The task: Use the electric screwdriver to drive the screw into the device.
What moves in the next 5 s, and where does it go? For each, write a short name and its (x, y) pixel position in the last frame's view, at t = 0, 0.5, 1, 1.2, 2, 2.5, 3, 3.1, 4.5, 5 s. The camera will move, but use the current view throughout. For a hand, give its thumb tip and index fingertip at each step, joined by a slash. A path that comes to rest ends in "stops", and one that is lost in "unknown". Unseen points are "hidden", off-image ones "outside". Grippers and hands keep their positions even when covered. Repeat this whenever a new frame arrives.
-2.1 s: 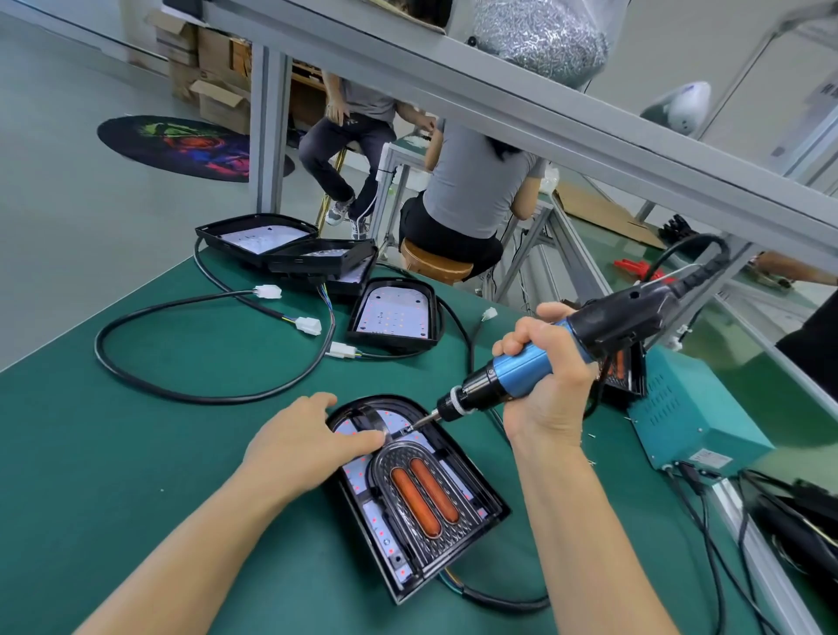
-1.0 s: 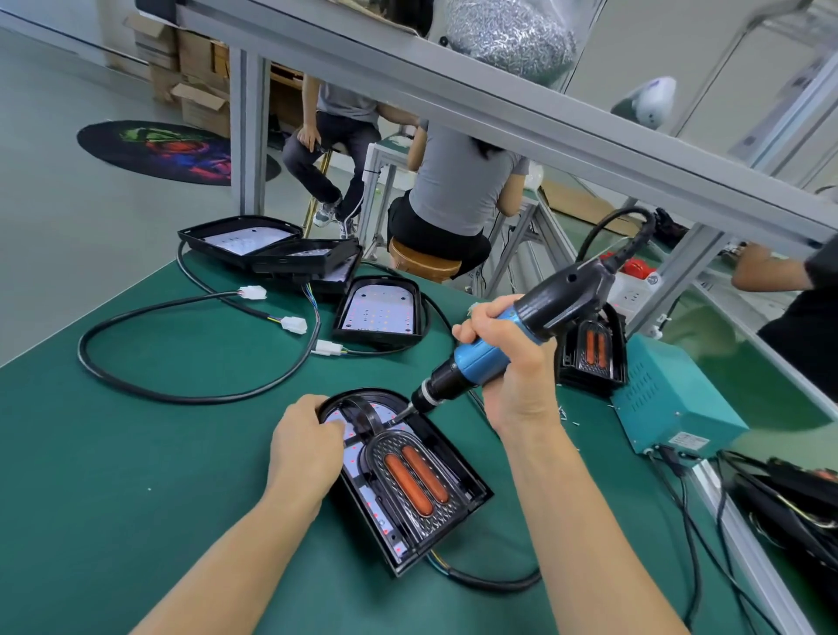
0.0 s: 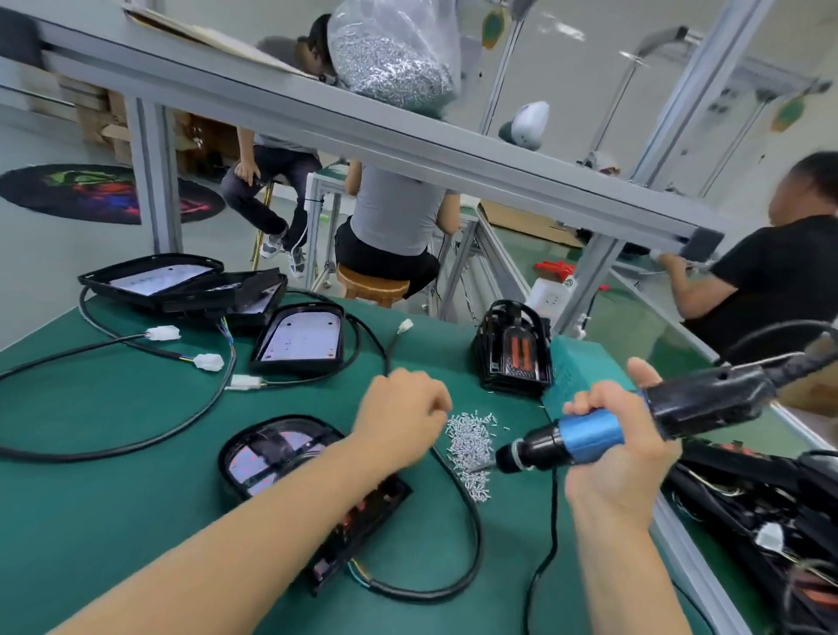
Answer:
blue and black electric screwdriver: (622, 427) (658, 450) (648, 450) (650, 447) (652, 446) (612, 419) (557, 408) (552, 407) (662, 462) (627, 438)
left hand: (439, 402)/(451, 401) (446, 438)/(463, 444) (450, 436)/(464, 448) (450, 436)/(456, 442) (462, 438)/(476, 445) (390, 456)/(394, 453) (356, 455)/(362, 458) (346, 450)/(351, 453) (449, 439)/(466, 451) (442, 442)/(457, 455)
right hand: (594, 389)/(624, 366) (628, 415)/(656, 407) (620, 415)/(647, 406) (620, 411)/(647, 402) (624, 408)/(651, 402) (600, 382)/(617, 374) (537, 368)/(557, 358) (521, 374)/(541, 362) (640, 418)/(660, 419) (596, 394)/(628, 377)

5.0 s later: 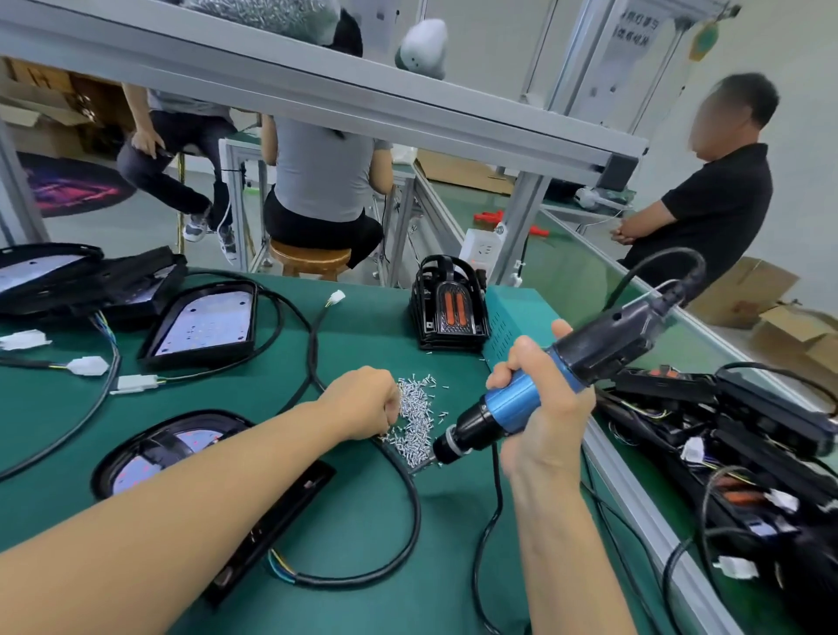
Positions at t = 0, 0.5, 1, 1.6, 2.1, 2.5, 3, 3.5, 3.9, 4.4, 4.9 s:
blue and black electric screwdriver: (547, 382) (551, 382) (484, 331) (368, 320) (265, 342) (223, 364) (226, 383) (533, 388) (547, 389) (556, 407) (544, 402)
assembled black lamp with orange strips: (203, 478) (203, 478) (203, 478) (203, 478) (219, 499) (219, 511) (209, 518) (217, 507) stops
left hand: (375, 413)/(393, 423) (371, 397)/(379, 406) (270, 411)/(278, 412) (178, 420)/(185, 424) (97, 442)/(111, 451) (99, 443)/(113, 464) (123, 404)/(127, 412) (356, 383)/(356, 398) (393, 396)/(391, 404) (367, 423)/(369, 415) (361, 403)/(363, 413)
right hand: (512, 341)/(547, 318) (538, 322)/(543, 299) (455, 290)/(465, 253) (338, 276)/(350, 246) (219, 313)/(236, 283) (176, 345)/(186, 319) (182, 355)/(169, 350) (515, 328)/(526, 347) (489, 367)/(538, 346) (507, 371)/(534, 352) (497, 369)/(515, 348)

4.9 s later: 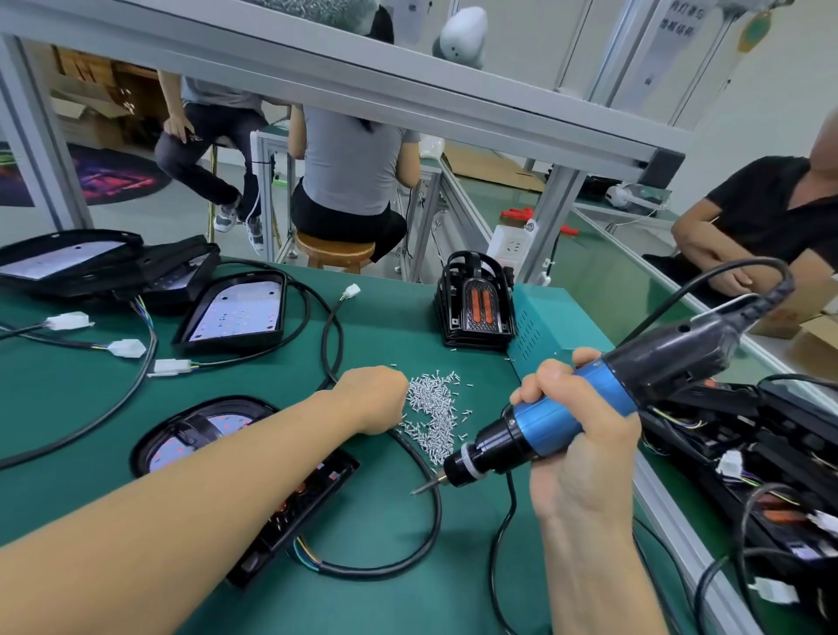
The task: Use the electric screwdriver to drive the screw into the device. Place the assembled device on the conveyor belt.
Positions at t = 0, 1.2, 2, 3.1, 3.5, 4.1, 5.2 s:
blue and black electric screwdriver: (579, 406) (303, 438) (227, 491) (597, 411) (529, 439) (537, 433) (537, 433)
assembled black lamp with orange strips: (249, 484) (251, 479) (254, 480) (247, 479) (247, 479) (247, 479) (328, 367)
left hand: (385, 397)/(387, 407) (197, 535)/(203, 544) (222, 522)/(236, 524) (101, 564)/(97, 574) (174, 503)/(161, 519) (162, 477)/(158, 492) (281, 415)/(304, 407)
right hand: (531, 370)/(549, 349) (345, 383)/(373, 345) (303, 410)/(326, 391) (561, 365)/(609, 362) (492, 398)/(536, 402) (328, 382)/(361, 397) (318, 345)/(337, 358)

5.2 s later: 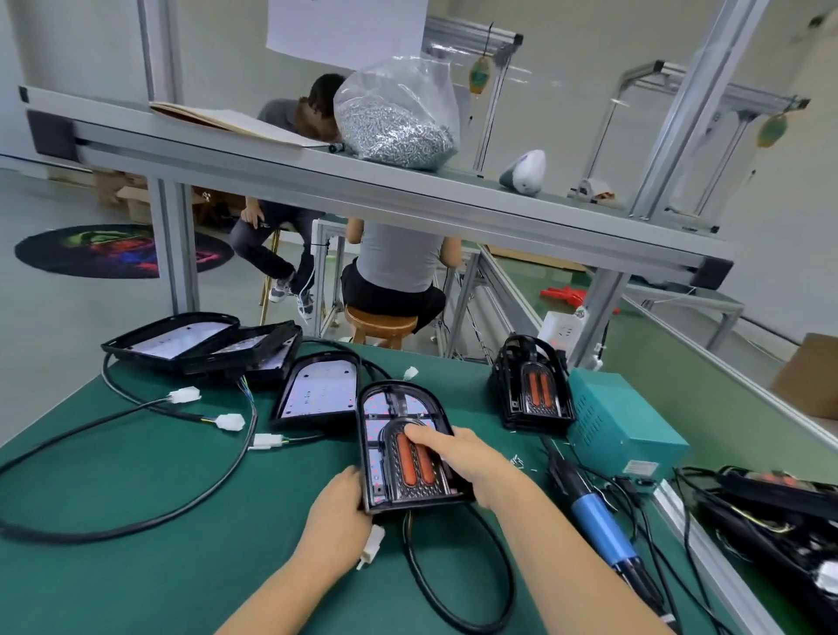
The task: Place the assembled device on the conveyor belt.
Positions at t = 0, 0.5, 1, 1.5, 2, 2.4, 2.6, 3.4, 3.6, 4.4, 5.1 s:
assembled black lamp with orange strips: (409, 448) (418, 418) (430, 402) (442, 367) (535, 373) (679, 390) (784, 429) outside outside outside outside
left hand: (364, 494)/(383, 486) (357, 473)/(363, 425) (335, 393)/(304, 337) (358, 378)/(360, 398) (497, 373)/(501, 362) (620, 386)/(636, 386) (722, 420)/(737, 422) outside outside outside (737, 536)/(772, 511)
right hand: (401, 427)/(411, 438) (415, 404)/(422, 395) (432, 387)/(427, 382) (452, 352)/(446, 355) (540, 356)/(545, 358) (705, 381)/(778, 365) (823, 418)/outside outside outside outside outside

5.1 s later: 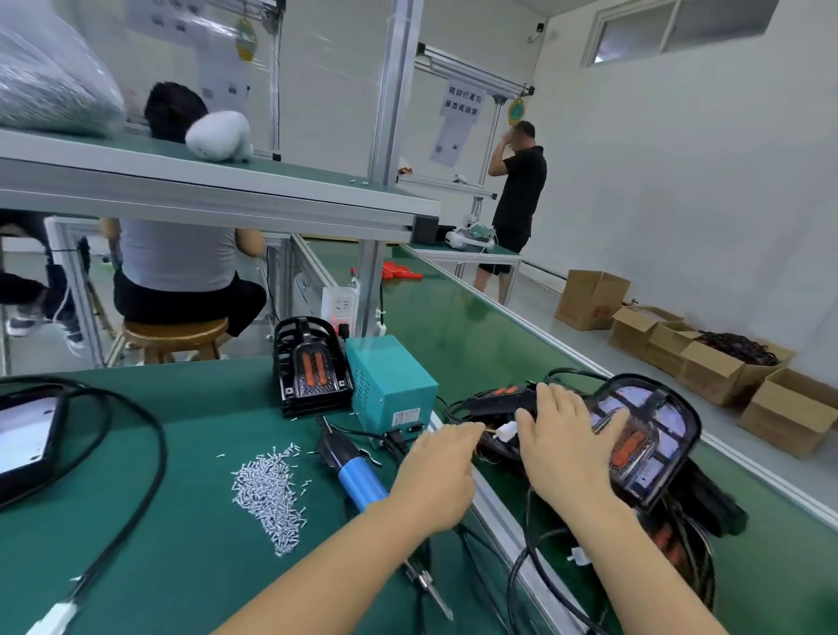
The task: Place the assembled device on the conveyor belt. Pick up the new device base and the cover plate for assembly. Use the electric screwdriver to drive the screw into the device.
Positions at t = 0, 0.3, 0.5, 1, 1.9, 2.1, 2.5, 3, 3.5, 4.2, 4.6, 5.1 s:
black lamp base with white LED board: outside outside outside outside outside (25, 428) (49, 528) (46, 539) (47, 540) outside outside outside
black cover plate with orange strips: (313, 363) (313, 363) (313, 363) (313, 363) (313, 363) (313, 363) (313, 363) (304, 352) (98, 384) outside outside outside
left hand: (455, 453)/(481, 422) (346, 440)/(367, 395) (249, 439)/(268, 389) outside outside outside outside outside outside outside outside (156, 447)/(180, 434)
right hand: (527, 404)/(540, 380) (391, 401)/(411, 371) (291, 406)/(316, 375) (49, 454)/(90, 412) outside (28, 426)/outside (57, 469)/(48, 499) (261, 379)/(325, 350) (60, 445)/(124, 372) outside (179, 522)/(194, 470) (337, 494)/(374, 448)

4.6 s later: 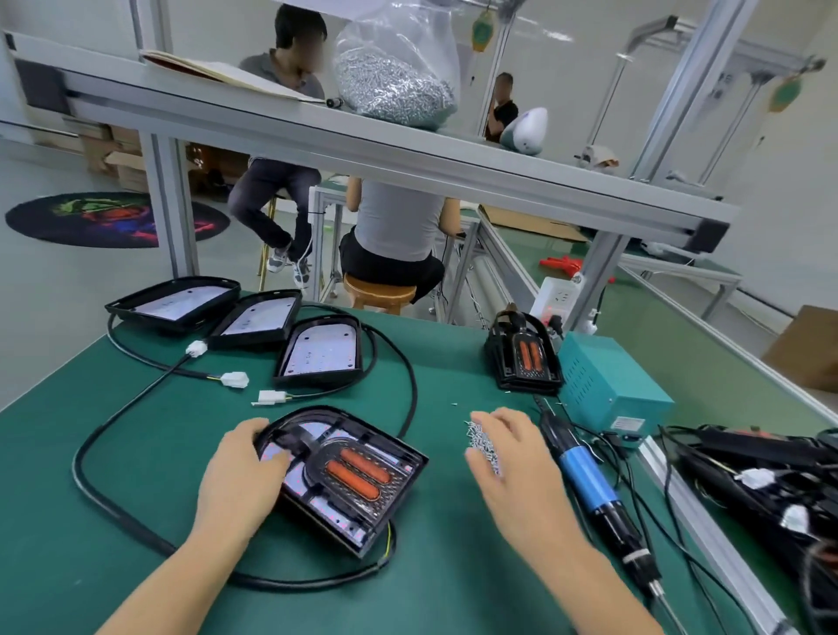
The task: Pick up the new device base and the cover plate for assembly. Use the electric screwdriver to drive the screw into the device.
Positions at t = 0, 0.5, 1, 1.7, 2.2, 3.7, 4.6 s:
blue and black electric screwdriver: (592, 482) (580, 475) (601, 461) (668, 383) (601, 338) (526, 334) (419, 334)
left hand: (284, 454)/(275, 429) (443, 384)/(456, 379) (454, 412)/(462, 417) (473, 396)/(474, 386) (403, 423)/(409, 423) (350, 422)/(336, 375) (328, 439)/(284, 402)
right hand: (465, 447)/(472, 411) (558, 473)/(592, 444) (578, 459)/(586, 460) (647, 346)/(650, 329) (587, 296)/(598, 283) (492, 305)/(511, 288) (377, 322)/(393, 302)

